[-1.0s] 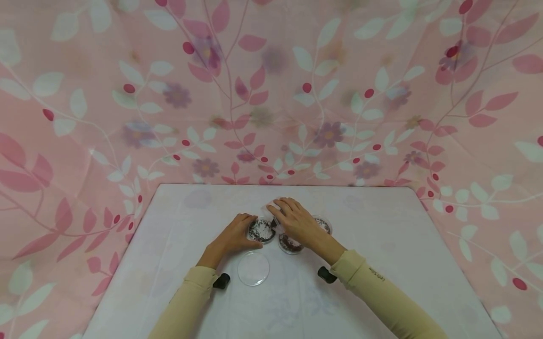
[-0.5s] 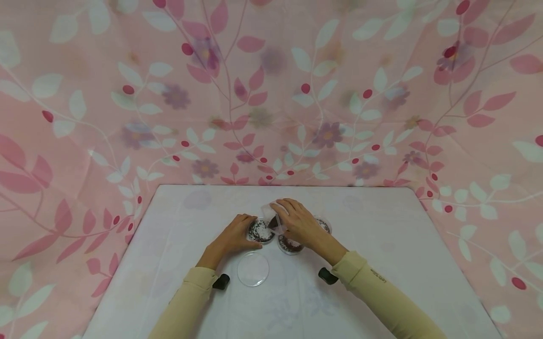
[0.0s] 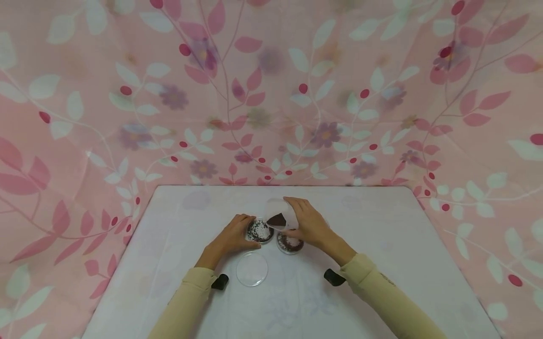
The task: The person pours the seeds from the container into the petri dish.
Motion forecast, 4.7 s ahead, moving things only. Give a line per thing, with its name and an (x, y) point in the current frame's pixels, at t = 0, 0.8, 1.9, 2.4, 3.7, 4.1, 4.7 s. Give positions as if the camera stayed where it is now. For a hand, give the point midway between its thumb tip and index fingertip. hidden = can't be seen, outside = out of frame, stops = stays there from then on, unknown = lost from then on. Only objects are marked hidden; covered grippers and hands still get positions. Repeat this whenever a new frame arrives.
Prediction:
clear plastic seed container: (281, 215) (331, 224) (348, 243) stops
clear petri dish lid: (252, 269) (252, 269) (252, 269) (252, 269) (252, 269) (251, 269) (260, 261)
right hand: (282, 216) (330, 223) (354, 247) (356, 244) (250, 271) (248, 272) (256, 262)

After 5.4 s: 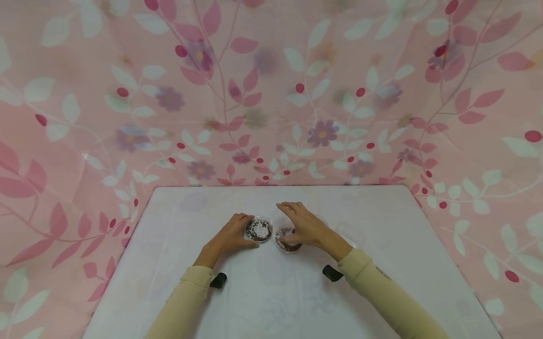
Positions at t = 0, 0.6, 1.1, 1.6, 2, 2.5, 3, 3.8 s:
clear petri dish lid: (286, 224) (283, 217) (280, 219) (271, 221) (263, 223) (259, 226) (254, 229) (253, 230)
right hand: (276, 223) (273, 216) (270, 218) (265, 221) (257, 223) (253, 227) (247, 231) (247, 234)

